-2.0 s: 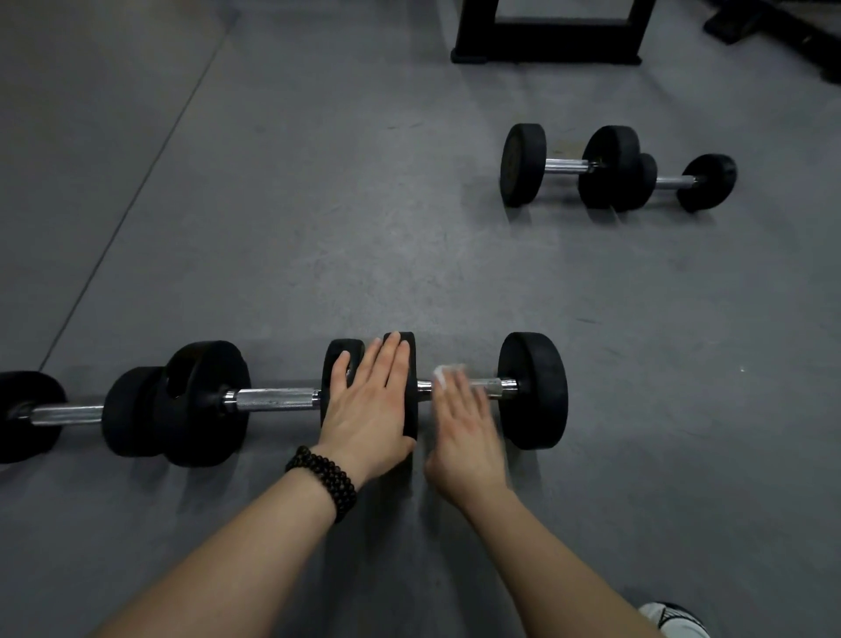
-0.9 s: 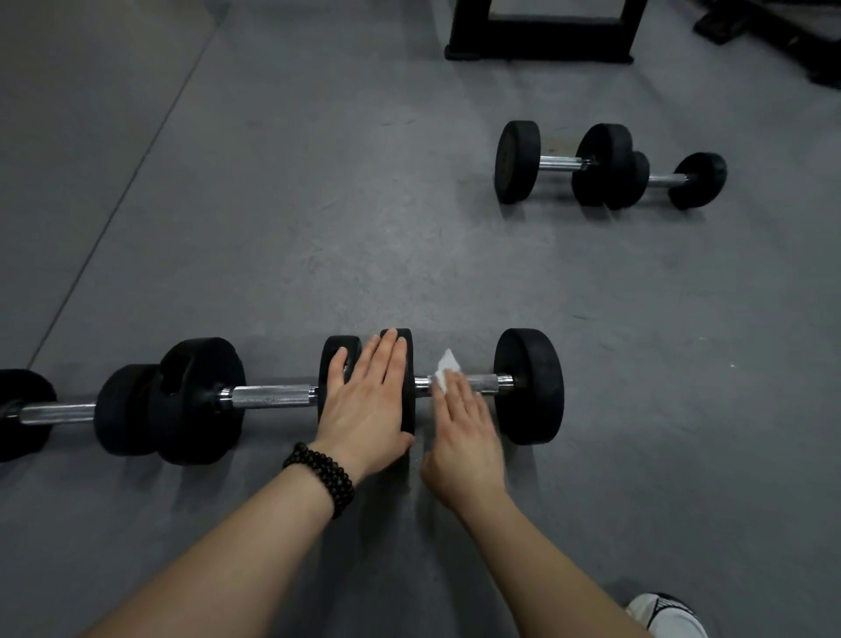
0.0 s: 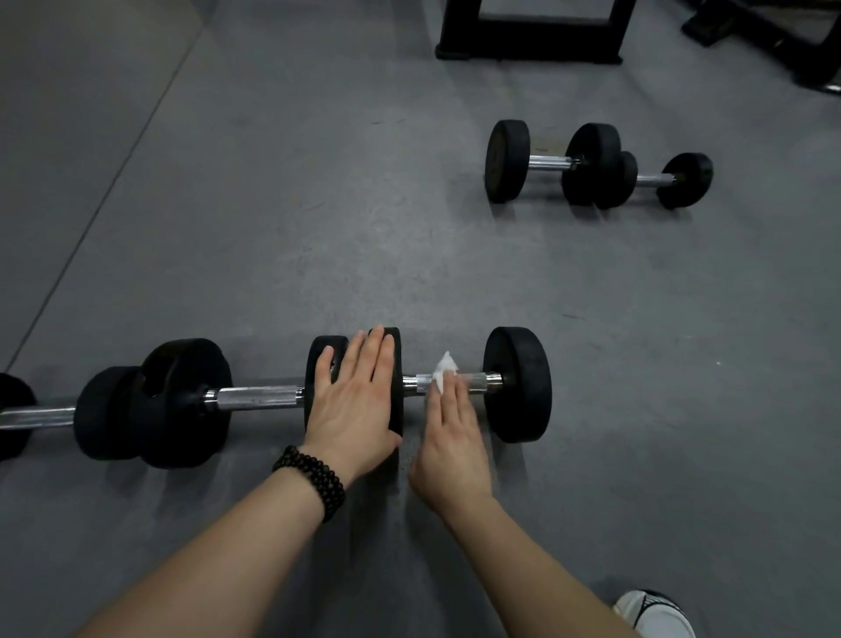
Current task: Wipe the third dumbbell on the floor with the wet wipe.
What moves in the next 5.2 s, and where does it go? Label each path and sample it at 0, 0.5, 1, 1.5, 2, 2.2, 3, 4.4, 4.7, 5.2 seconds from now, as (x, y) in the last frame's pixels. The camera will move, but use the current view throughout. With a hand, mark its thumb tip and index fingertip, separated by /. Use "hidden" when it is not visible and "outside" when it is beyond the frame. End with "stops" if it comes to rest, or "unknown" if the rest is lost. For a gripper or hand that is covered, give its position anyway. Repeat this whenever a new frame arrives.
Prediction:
black dumbbell with chrome handle: (449, 384) (449, 360) (449, 356) (450, 354) (450, 355) (450, 354) (452, 339) (443, 305) stops
white wet wipe: (444, 368) (462, 348) (462, 341) (464, 348) (454, 342) (441, 342) (449, 329) (426, 298) (444, 299) (434, 297)
left hand: (407, 430)/(385, 326) (397, 393)/(390, 319) (399, 377)/(389, 304) (400, 371)/(390, 301) (399, 372)/(388, 302) (400, 372)/(388, 301) (404, 396)/(389, 284) (408, 338)/(398, 248) (408, 338)/(397, 243) (411, 330)/(399, 238)
right hand: (418, 438)/(451, 372) (433, 412)/(451, 347) (419, 401)/(455, 340) (447, 406)/(460, 341) (434, 408)/(458, 346) (437, 404)/(453, 340) (421, 397)/(448, 332) (415, 361)/(424, 303) (421, 357)/(447, 299) (427, 355)/(433, 297)

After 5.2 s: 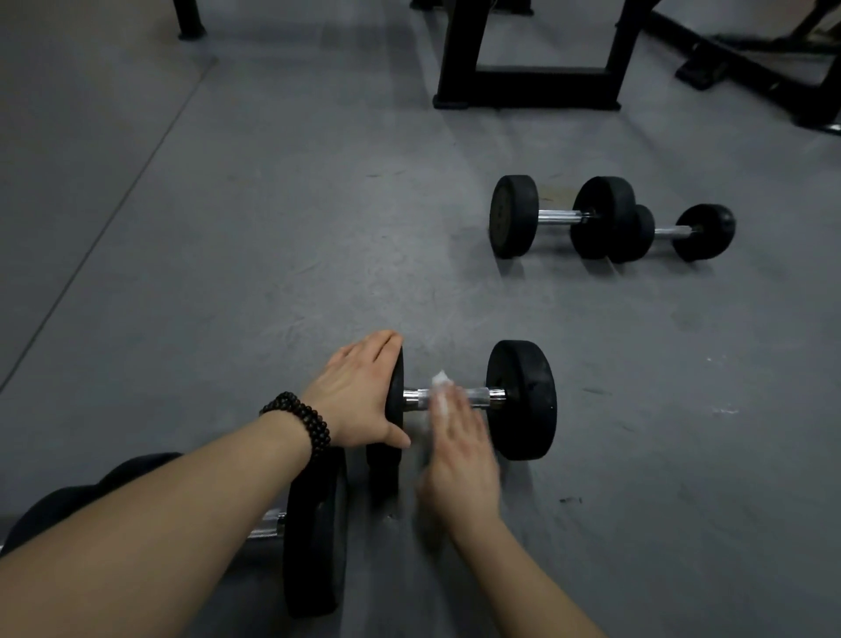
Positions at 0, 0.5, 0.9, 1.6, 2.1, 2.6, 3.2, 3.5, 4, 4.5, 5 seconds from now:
black dumbbell with chrome handle: (455, 399) (453, 386) (452, 382) (452, 379) (451, 378) (449, 371) (448, 357) stops
white wet wipe: (442, 387) (461, 383) (464, 377) (455, 370) (430, 375) (468, 365) (456, 350) (448, 347) (435, 345) (434, 345) (416, 343)
left hand: (416, 439)/(400, 325) (414, 396)/(399, 322) (412, 394)/(398, 322) (413, 383)/(397, 316) (412, 383)/(398, 315) (407, 378)/(402, 351) (420, 392)/(403, 297) (414, 400)/(402, 298) stops
right hand: (436, 457)/(441, 388) (439, 442)/(449, 373) (457, 438)/(470, 371) (439, 437)/(450, 371) (430, 434)/(428, 371) (444, 424)/(472, 359) (436, 406)/(469, 350) (434, 410)/(450, 348) (410, 412)/(434, 345) (438, 408)/(446, 347) (406, 414)/(417, 354)

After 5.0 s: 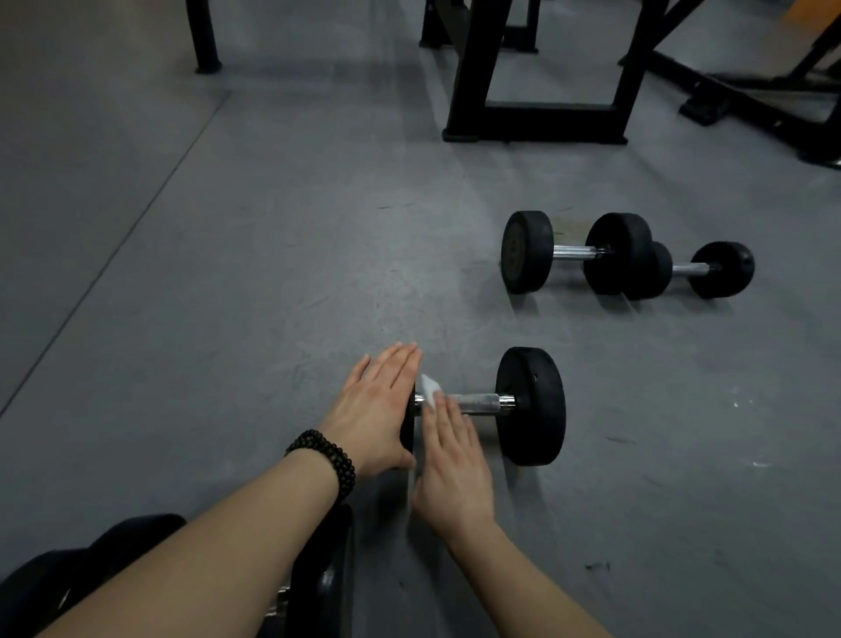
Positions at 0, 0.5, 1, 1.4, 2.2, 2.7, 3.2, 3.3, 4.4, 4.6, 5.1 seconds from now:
black dumbbell with chrome handle: (467, 404) (466, 403) (465, 401) (464, 401) (461, 372) (459, 369) (459, 368) (460, 368) (461, 350) stops
white wet wipe: (430, 389) (465, 395) (444, 390) (426, 394) (473, 365) (439, 355) (436, 359) (445, 353) (434, 346) (456, 349) (450, 349)
left hand: (423, 455)/(418, 341) (422, 453)/(418, 338) (421, 450)/(417, 333) (421, 450)/(417, 333) (430, 435)/(407, 315) (417, 418)/(407, 308) (416, 416)/(407, 305) (417, 416)/(407, 305) (404, 387)/(428, 303) (415, 381)/(426, 297) (410, 377)/(420, 295)
right hand: (419, 467)/(431, 402) (472, 453)/(481, 395) (435, 455)/(436, 385) (420, 462)/(425, 391) (451, 425)/(477, 362) (415, 414)/(442, 348) (437, 420)/(445, 364) (441, 421)/(451, 360) (407, 430)/(429, 361) (448, 414)/(468, 358) (421, 411)/(444, 349)

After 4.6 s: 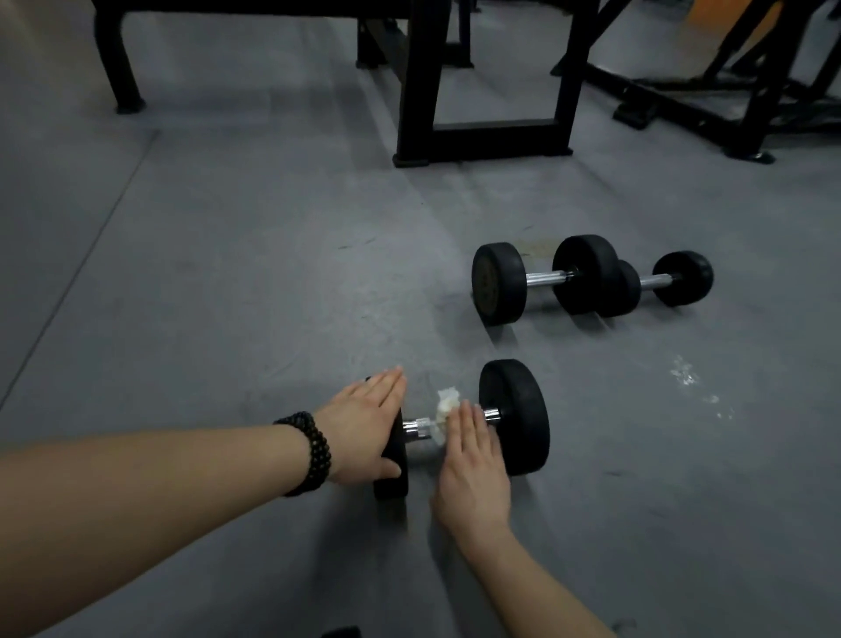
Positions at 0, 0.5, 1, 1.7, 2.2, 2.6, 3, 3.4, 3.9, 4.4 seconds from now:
black dumbbell with chrome handle: (452, 424) (453, 424) (453, 422) (453, 420) (448, 398) (445, 396) (445, 392) (441, 375) (439, 366) (438, 366)
white wet wipe: (445, 409) (440, 411) (432, 405) (454, 407) (434, 385) (434, 384) (455, 385) (454, 366) (450, 357) (444, 358)
left hand: (410, 462)/(410, 364) (404, 459)/(403, 364) (403, 456)/(404, 363) (400, 453)/(402, 362) (410, 435)/(388, 346) (401, 448)/(386, 341) (397, 450)/(384, 335) (393, 401)/(390, 323) (390, 378)/(385, 314) (389, 376)/(385, 314)
right hand: (448, 483)/(460, 416) (419, 485)/(434, 412) (426, 485)/(427, 410) (466, 477)/(470, 407) (414, 464)/(427, 398) (430, 468)/(432, 398) (447, 458)/(471, 394) (444, 428)/(468, 373) (434, 417)/(441, 355) (441, 412)/(454, 357)

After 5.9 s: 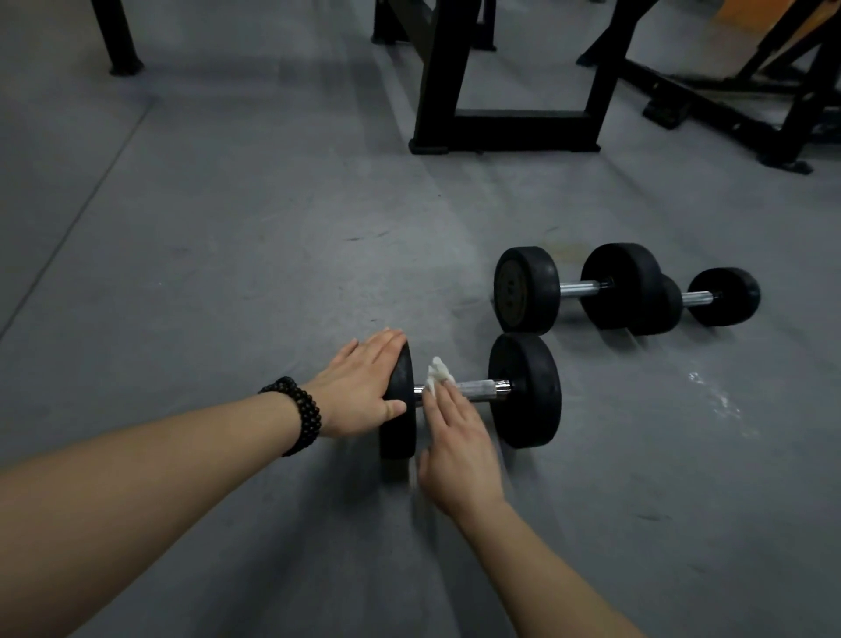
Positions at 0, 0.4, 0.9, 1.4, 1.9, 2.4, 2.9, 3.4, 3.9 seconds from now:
black dumbbell with chrome handle: (463, 392) (462, 387) (463, 387) (462, 382) (461, 378) (460, 361) (458, 356) (456, 349) (454, 343)
white wet wipe: (438, 375) (444, 371) (449, 368) (471, 369) (434, 362) (429, 338) (446, 331) (446, 338) (446, 328)
left hand: (408, 401)/(404, 327) (405, 387)/(402, 318) (405, 383)/(402, 319) (416, 390)/(416, 318) (413, 412)/(415, 313) (409, 375)/(404, 317) (404, 359)/(401, 305) (418, 387)/(407, 311) (408, 403)/(405, 293)
right hand: (429, 443)/(427, 387) (436, 418)/(439, 352) (422, 437)/(424, 365) (466, 438)/(479, 374) (422, 441)/(424, 374) (423, 390)/(419, 333) (449, 411)/(449, 351) (435, 407)/(448, 348) (435, 385)/(447, 331)

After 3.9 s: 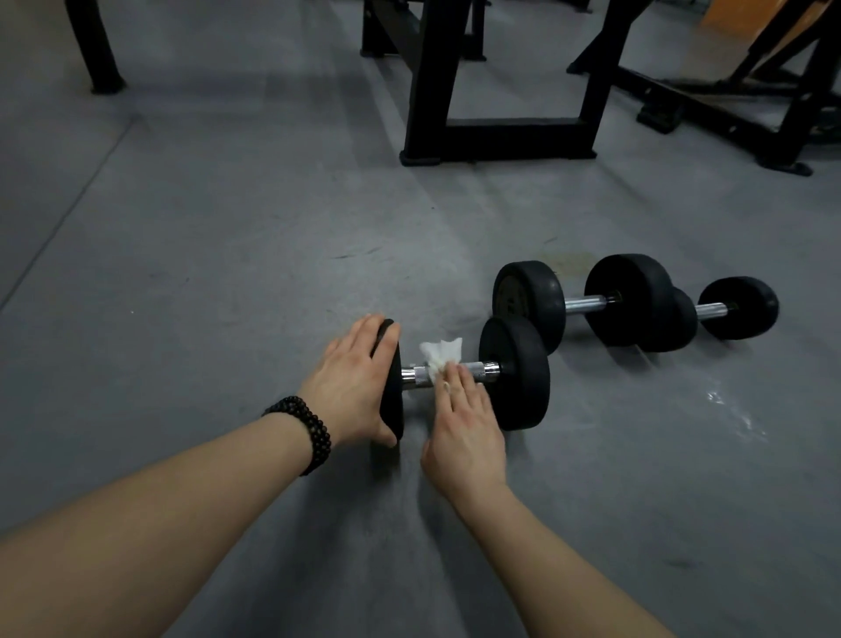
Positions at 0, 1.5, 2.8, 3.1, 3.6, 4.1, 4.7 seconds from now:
black dumbbell with chrome handle: (451, 375) (446, 350) (439, 322) (439, 320) (439, 317) (434, 302) (434, 301)
white wet wipe: (442, 357) (437, 330) (425, 318) (421, 304) (447, 312) (431, 292) (454, 284)
left hand: (401, 445)/(395, 321) (407, 400)/(385, 290) (411, 365)/(380, 268) (409, 365)/(380, 269) (410, 375)/(379, 263) (395, 359)/(378, 257) (391, 358)/(379, 256)
right hand: (432, 422)/(443, 361) (405, 411)/(425, 344) (411, 359)/(416, 305) (405, 370)/(413, 314) (448, 364)/(460, 310) (409, 364)/(413, 299) (427, 340)/(440, 282)

